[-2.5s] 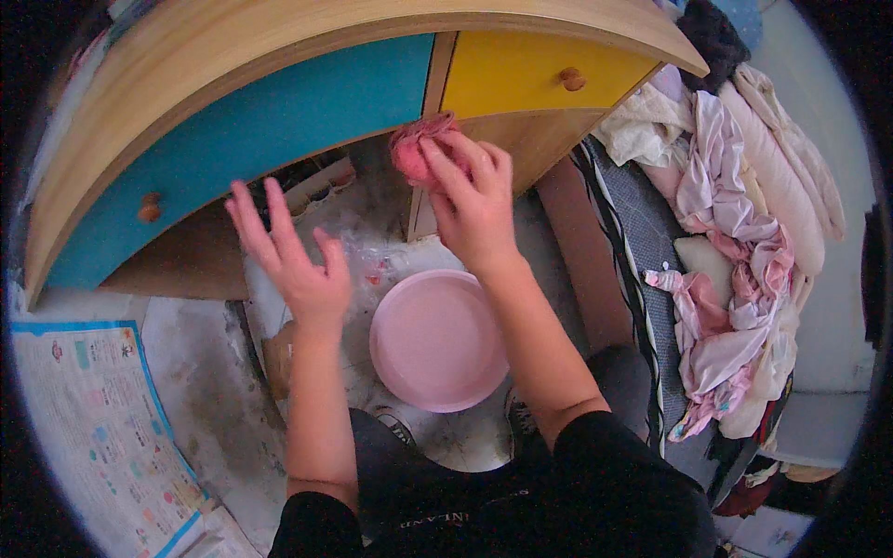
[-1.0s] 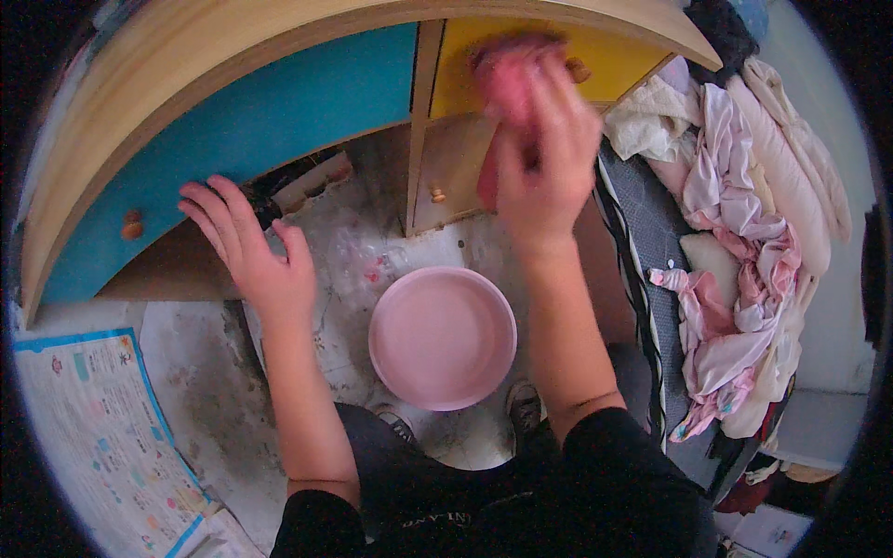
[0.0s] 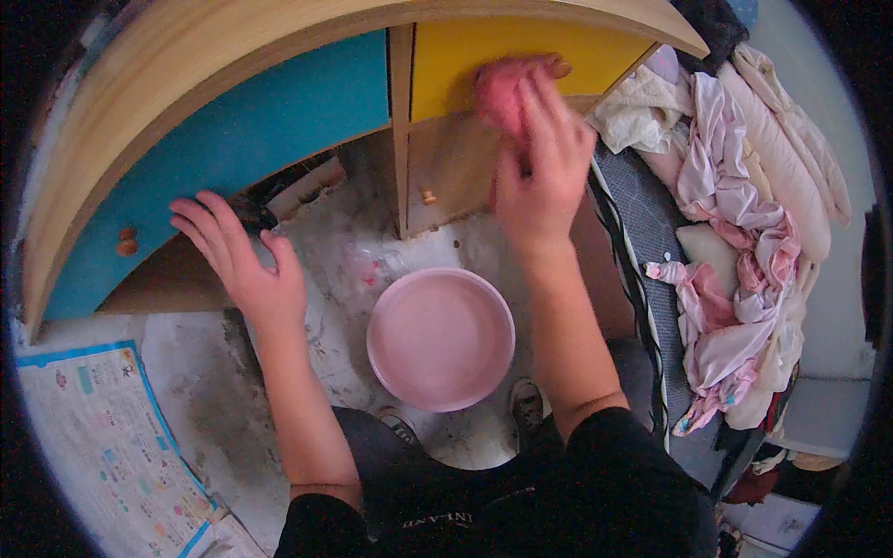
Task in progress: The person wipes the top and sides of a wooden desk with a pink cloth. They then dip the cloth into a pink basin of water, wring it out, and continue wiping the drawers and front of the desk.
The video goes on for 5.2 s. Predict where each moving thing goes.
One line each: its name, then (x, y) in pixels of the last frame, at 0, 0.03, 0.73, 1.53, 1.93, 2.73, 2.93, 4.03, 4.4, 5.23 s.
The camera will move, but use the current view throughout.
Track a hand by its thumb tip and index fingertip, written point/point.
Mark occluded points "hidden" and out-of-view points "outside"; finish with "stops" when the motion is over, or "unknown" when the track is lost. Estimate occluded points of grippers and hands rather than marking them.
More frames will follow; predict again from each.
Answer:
pink cloth: (508, 95) (517, 79) (556, 67) (583, 95) (580, 84) (623, 82) (622, 86) (612, 94) (487, 106) (530, 96)
right hand: (515, 134)/(529, 82) (523, 122)/(538, 67) (560, 95)/(581, 37) (569, 116)/(593, 69) (565, 103)/(592, 59) (613, 103)/(641, 64) (612, 95)/(638, 62) (594, 110)/(629, 76) (482, 148)/(495, 101) (523, 126)/(544, 82)

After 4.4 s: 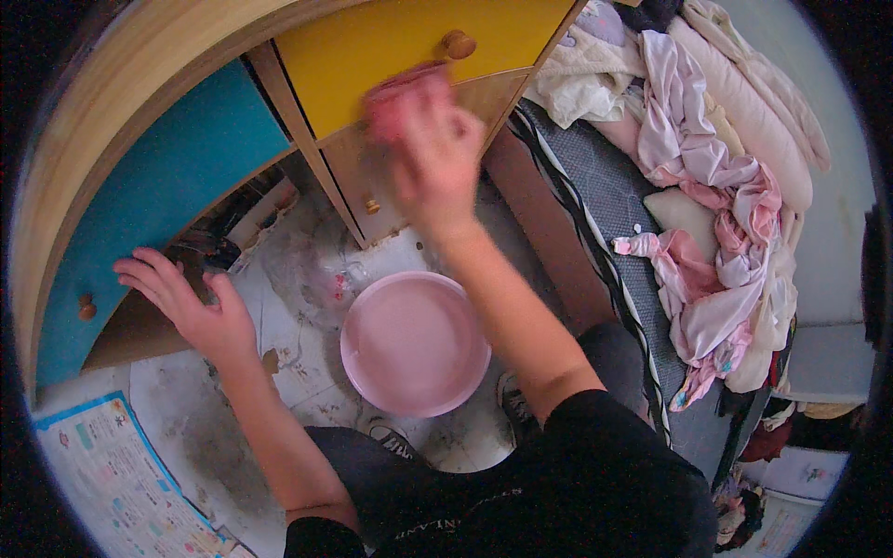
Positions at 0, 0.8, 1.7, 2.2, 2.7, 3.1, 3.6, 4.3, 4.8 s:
pink cloth: (400, 105) (444, 84) (500, 93) (519, 64) (529, 46) (483, 90) (481, 93) (403, 89) (377, 68)
right hand: (405, 149)/(405, 99) (445, 118)/(453, 66) (502, 112)/(514, 68) (516, 83)/(538, 39) (526, 65)/(547, 16) (480, 114)/(495, 66) (477, 121)/(489, 71) (413, 124)/(415, 72) (384, 103)/(384, 49)

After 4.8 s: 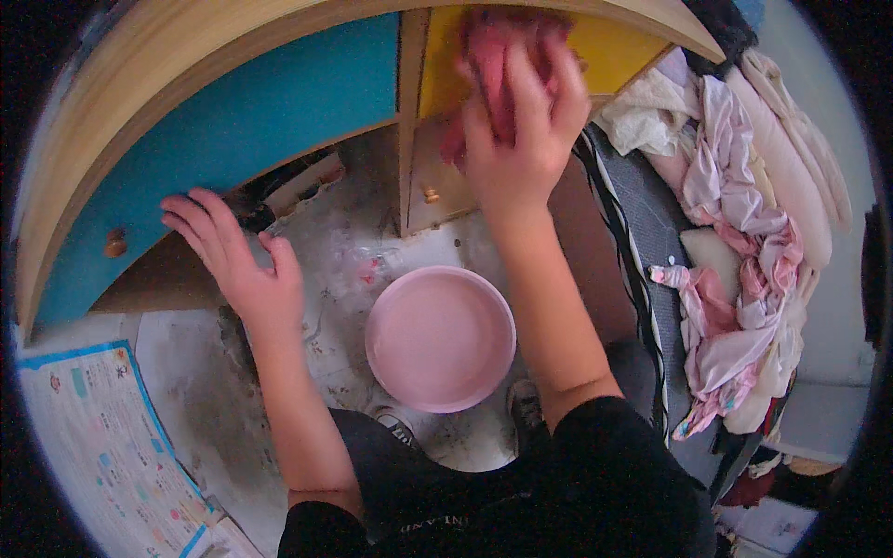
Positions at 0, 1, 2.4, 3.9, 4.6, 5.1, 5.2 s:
pink cloth: (491, 61) (419, 81) (428, 110) (582, 92) (625, 83) (633, 83) (638, 82)
right hand: (485, 96)/(507, 47) (422, 118)/(427, 59) (421, 131)/(432, 81) (571, 103)/(598, 74) (618, 95)/(639, 67) (644, 73)/(661, 51) (650, 68)/(672, 50)

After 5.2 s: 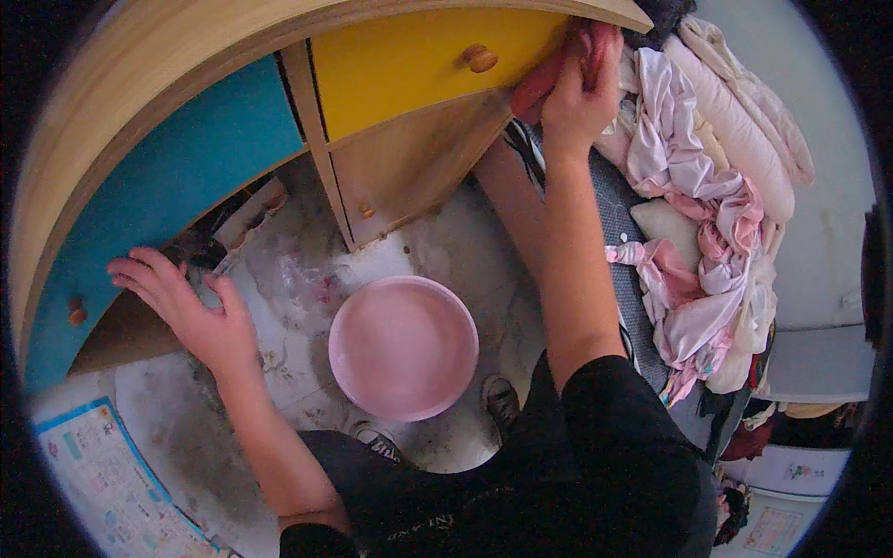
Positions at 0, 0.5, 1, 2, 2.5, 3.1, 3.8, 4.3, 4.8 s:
pink cloth: (564, 64) (369, 141) (529, 106) (335, 164) (384, 142) (525, 87) (501, 119) (593, 156) (643, 199)
yellow drawer: (435, 67) (435, 67) (435, 67) (435, 67) (435, 67) (435, 67) (462, 55) (508, 126) (520, 179)
left hand: (202, 270)/(141, 239) (206, 268)/(142, 232) (210, 272)/(144, 231) (207, 274)/(144, 231) (205, 269)/(134, 239) (200, 273)/(137, 235) (450, 42)/(458, 69) (495, 152)/(500, 172) (402, 277)/(322, 242)
right hand: (576, 49)/(598, 27) (364, 179)/(362, 141) (517, 108)/(541, 82) (339, 188)/(337, 144) (387, 163)/(391, 131) (521, 98)/(550, 66) (495, 133)/(515, 95) (608, 138)/(594, 100) (659, 175)/(654, 141)

